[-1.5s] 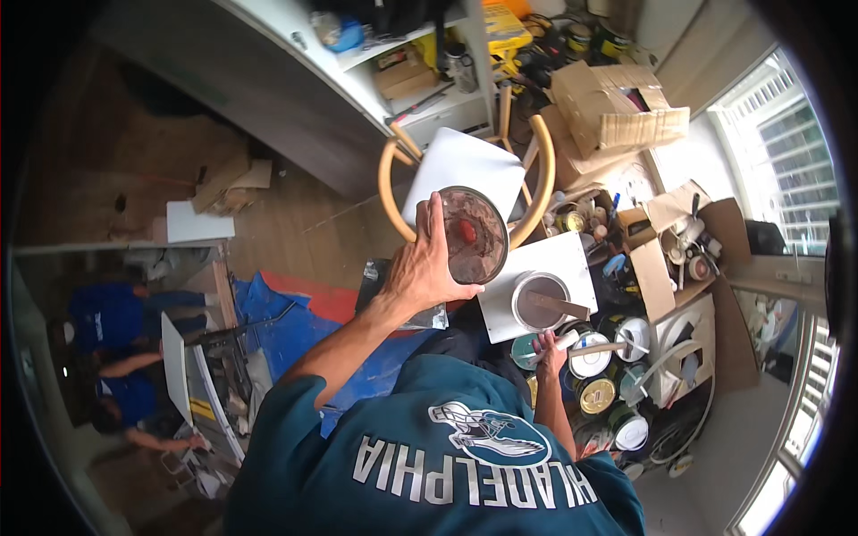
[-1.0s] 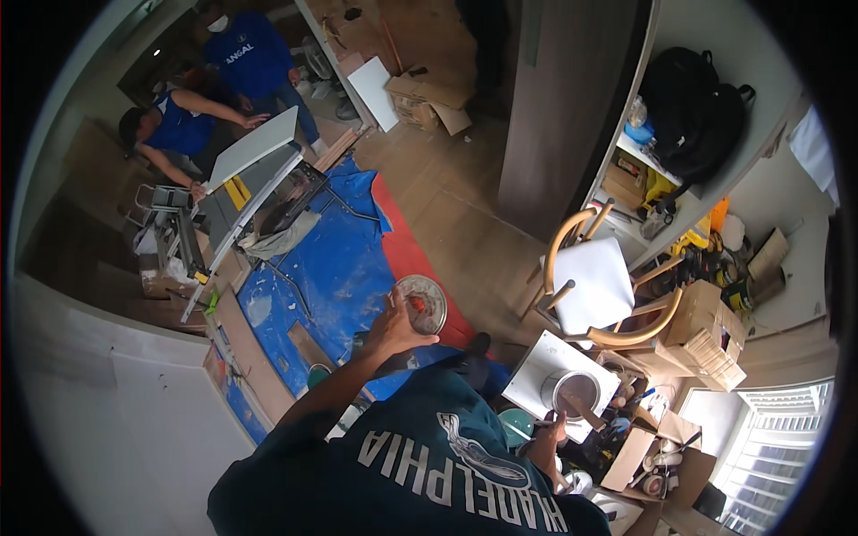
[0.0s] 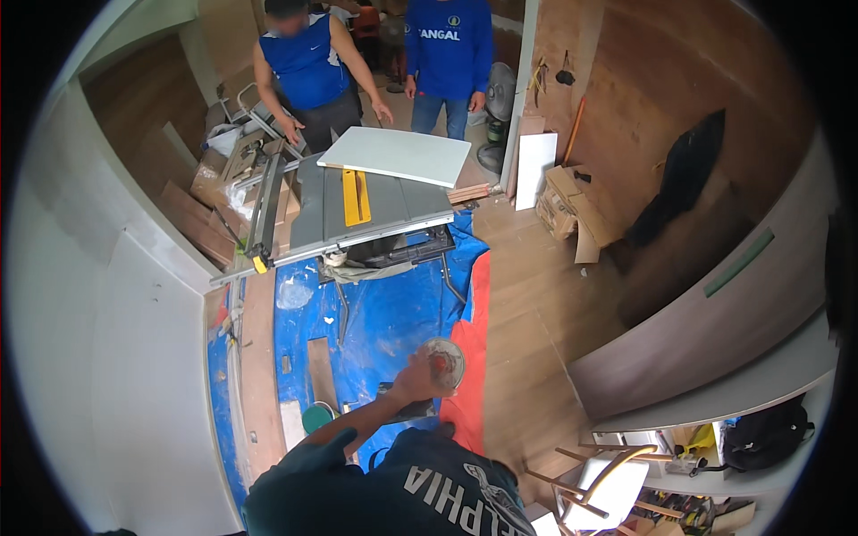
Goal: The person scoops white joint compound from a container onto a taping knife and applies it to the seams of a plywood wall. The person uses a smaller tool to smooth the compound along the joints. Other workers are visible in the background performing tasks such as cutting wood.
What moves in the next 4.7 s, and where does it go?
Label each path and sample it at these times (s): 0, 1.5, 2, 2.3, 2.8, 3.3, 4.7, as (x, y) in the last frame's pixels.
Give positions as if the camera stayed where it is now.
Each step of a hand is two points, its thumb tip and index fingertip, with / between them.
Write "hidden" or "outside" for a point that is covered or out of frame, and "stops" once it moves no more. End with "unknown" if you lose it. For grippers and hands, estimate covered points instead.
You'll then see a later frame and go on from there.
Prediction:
round metal lid with red paste: (441, 363) (556, 184) (583, 199) stops
open metal can of filler: hidden (593, 227) (559, 236) (551, 242) stops
flat wooden stir stick: hidden (599, 231) (582, 230) (574, 229) (561, 228) stops
white tube of hardener: hidden (603, 259) (561, 253) (554, 258) (588, 237) (598, 205) (602, 209)
dark metal scraper blade: (406, 403) (557, 202) (563, 202) (563, 204) (561, 215) (565, 228) (567, 197)
left hand: (453, 396)/(421, 346) (571, 195)/(545, 179) (585, 211)/(576, 189) (583, 215)/(578, 192) (558, 190)/(558, 196) (552, 211)/(559, 214) (559, 192)/(561, 190)
right hand: (539, 464)/(538, 466) (599, 252)/(608, 255) (559, 248)/(566, 251) (552, 252)/(558, 254) (590, 229)/(585, 224) (595, 208)/(597, 203) (598, 215)/(596, 213)

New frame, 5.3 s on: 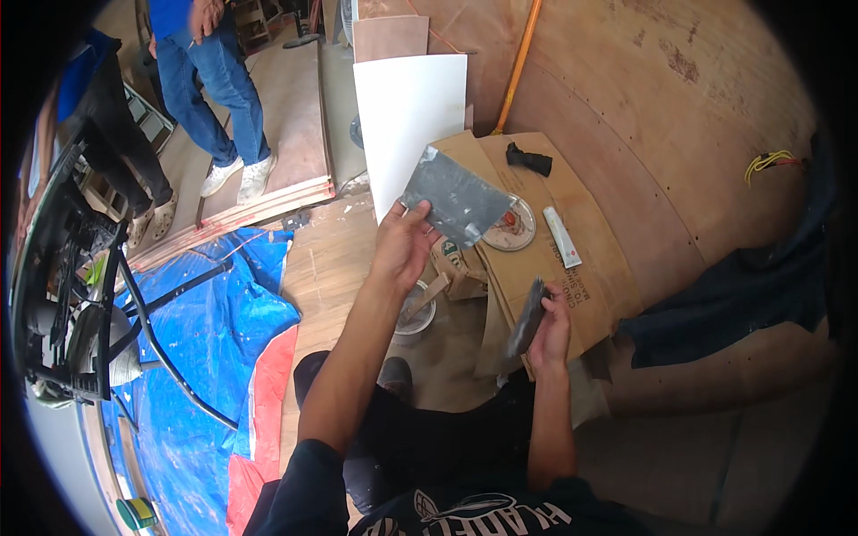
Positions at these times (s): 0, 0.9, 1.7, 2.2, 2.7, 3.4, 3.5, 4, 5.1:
flat wooden stir stick: (429, 293) hidden (436, 303) (416, 315) (410, 302) (415, 328) (416, 311) (413, 307) (430, 299)
dark metal scraper blade: (456, 198) (472, 234) (382, 332) (407, 340) (394, 335) (394, 338) (390, 340) (389, 339) (393, 333)
smeared metal scraper blade: (524, 323) (519, 321) (445, 339) (446, 346) (444, 332) (449, 348) (452, 338) (452, 321) (455, 330)
left hand: (425, 199)/(425, 186) (441, 235)/(457, 217) (382, 299)/(361, 296) (395, 322)/(381, 328) (381, 316)/(379, 317) (381, 317)/(381, 318) (381, 316)/(382, 316) (382, 315)/(387, 318) (386, 310)/(390, 317)
right hand: (555, 291)/(547, 280) (516, 251)/(503, 268) (434, 300)/(442, 296) (421, 315)/(429, 311) (409, 308)/(414, 301) (420, 323)/(413, 315) (424, 319)/(416, 311) (421, 315)/(405, 304) (424, 302)/(429, 298)

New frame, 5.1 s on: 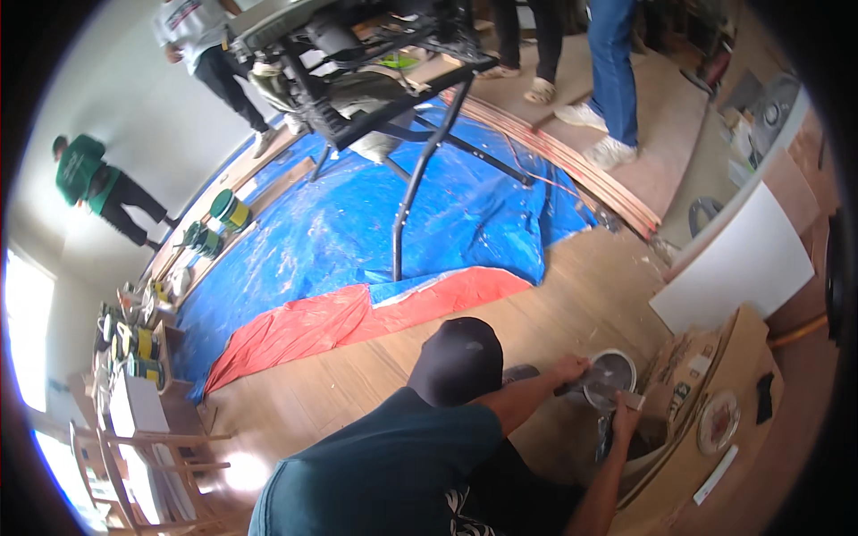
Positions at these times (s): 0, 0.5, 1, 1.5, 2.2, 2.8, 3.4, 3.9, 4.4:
flat wooden stir stick: (625, 398) (644, 383) (655, 372) (670, 392) (652, 395) (634, 379) (655, 399) (658, 404) (643, 397)
dark metal scraper blade: (574, 379) (603, 365) (585, 355) (595, 368) (599, 373) (590, 354) (589, 366) (601, 369) (606, 365)
smeared metal scraper blade: (605, 434) (625, 425) (642, 428) (647, 457) (621, 454) (610, 431) (630, 454) (621, 463) (608, 443)
left hand: (593, 362)/(586, 367) (599, 345)/(598, 350) (573, 334)/(573, 336) (593, 356)/(593, 354) (597, 359)/(599, 356) (586, 341)/(590, 338) (589, 350)/(591, 348) (602, 355)/(604, 352) (607, 350)/(612, 352)
right hand: (619, 394)/(622, 395) (648, 382)/(656, 380) (667, 372)/(671, 377) (681, 395)/(682, 396) (658, 398)/(656, 403) (637, 382)/(640, 388) (665, 401)/(665, 405) (666, 409)/(665, 410) (643, 397)/(643, 406)

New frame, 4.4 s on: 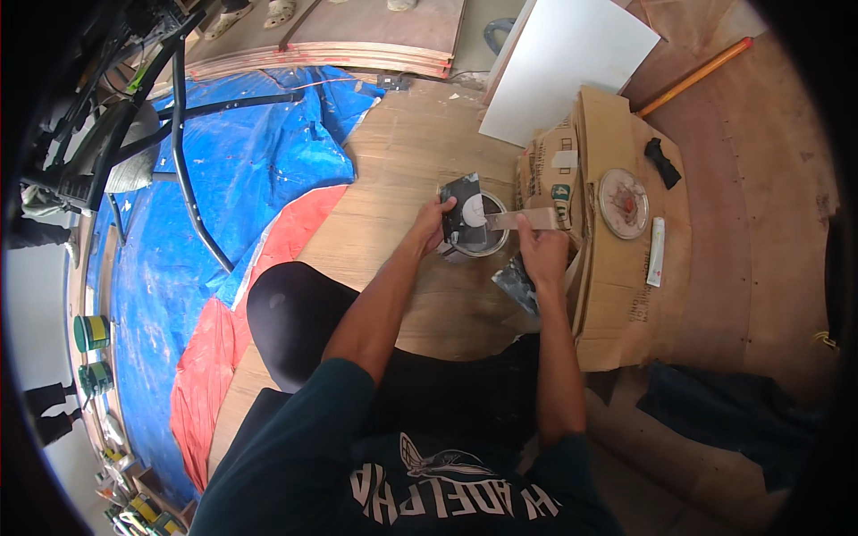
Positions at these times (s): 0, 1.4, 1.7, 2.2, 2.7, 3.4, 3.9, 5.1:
flat wooden stir stick: (520, 220) (544, 218) (536, 219) (468, 247) stops
dark metal scraper blade: (464, 210) (466, 214) (469, 213) (490, 152) (480, 144) (531, 98) (542, 99) (553, 122)
smeared metal scraper blade: (517, 283) (557, 295) (530, 288) (523, 305) (489, 281) (598, 144) (614, 126) (631, 212)
left hand: (455, 197)/(462, 195) (458, 200)/(459, 197) (462, 195)/(466, 194) (487, 137)/(491, 142) (480, 123)/(482, 133) (506, 69)/(508, 73) (517, 74)/(520, 73) (533, 90)/(540, 95)
right hand: (520, 219)/(528, 228) (569, 214)/(568, 215) (543, 216)/(548, 217) (553, 261)/(529, 267) (512, 265)/(502, 269) (592, 165)/(603, 138) (594, 156)/(619, 137) (642, 229)/(632, 208)

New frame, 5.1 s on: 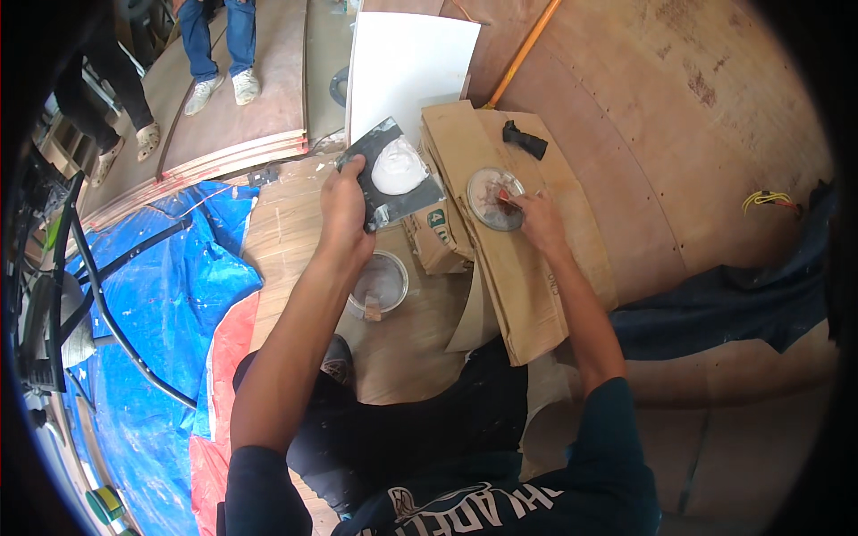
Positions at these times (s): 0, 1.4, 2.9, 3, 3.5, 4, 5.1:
dark metal scraper blade: (390, 173) (433, 189) (464, 183) (472, 172) (533, 192) hidden hidden
smeared metal scraper blade: (511, 204) (497, 216) (530, 171) (519, 179) (603, 148) hidden hidden
left hand: (360, 155)/(371, 153) (396, 168)/(421, 162) (433, 154)/(463, 158) (446, 144)/(467, 150) (511, 125)/(529, 158) unknown
right hand: (528, 214)/(510, 199) (494, 223)/(495, 197) (547, 198)/(554, 177) (521, 204)/(522, 178) (625, 161)/(611, 155) unknown

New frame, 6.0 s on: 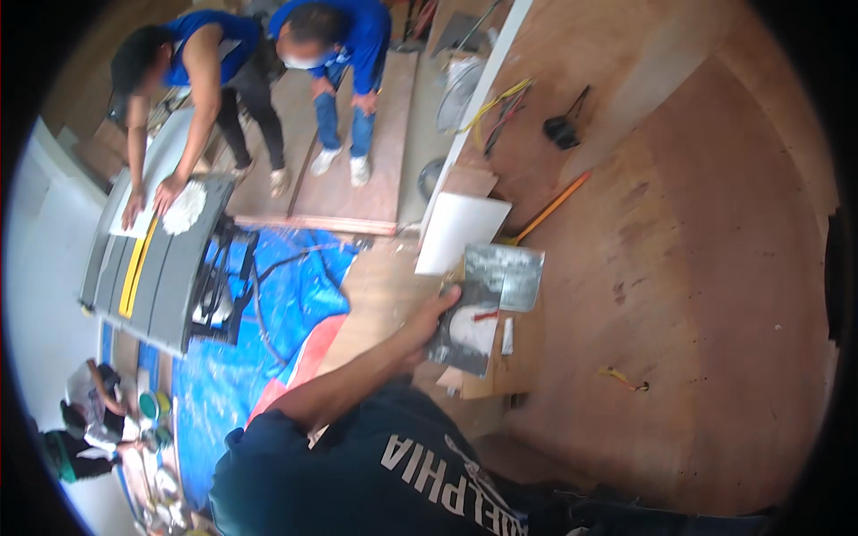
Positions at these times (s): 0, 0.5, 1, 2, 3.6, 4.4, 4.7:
dark metal scraper blade: (465, 328) (367, 350) (297, 294) (369, 72) (420, 39) (414, 40) (406, 43)
smeared metal scraper blade: (504, 276) (391, 286) (317, 230) (401, 44) (451, 21) (446, 23) (435, 27)
blue denim jeans: hidden hidden (608, 221) (434, 104) (445, 49) hidden hidden
left hand: (458, 287)/(478, 298) (341, 313)/(370, 316) (274, 262)/(304, 267) (358, 50)/(377, 62) (418, 25)/(432, 30) (413, 24)/(427, 31) (405, 27)/(417, 33)

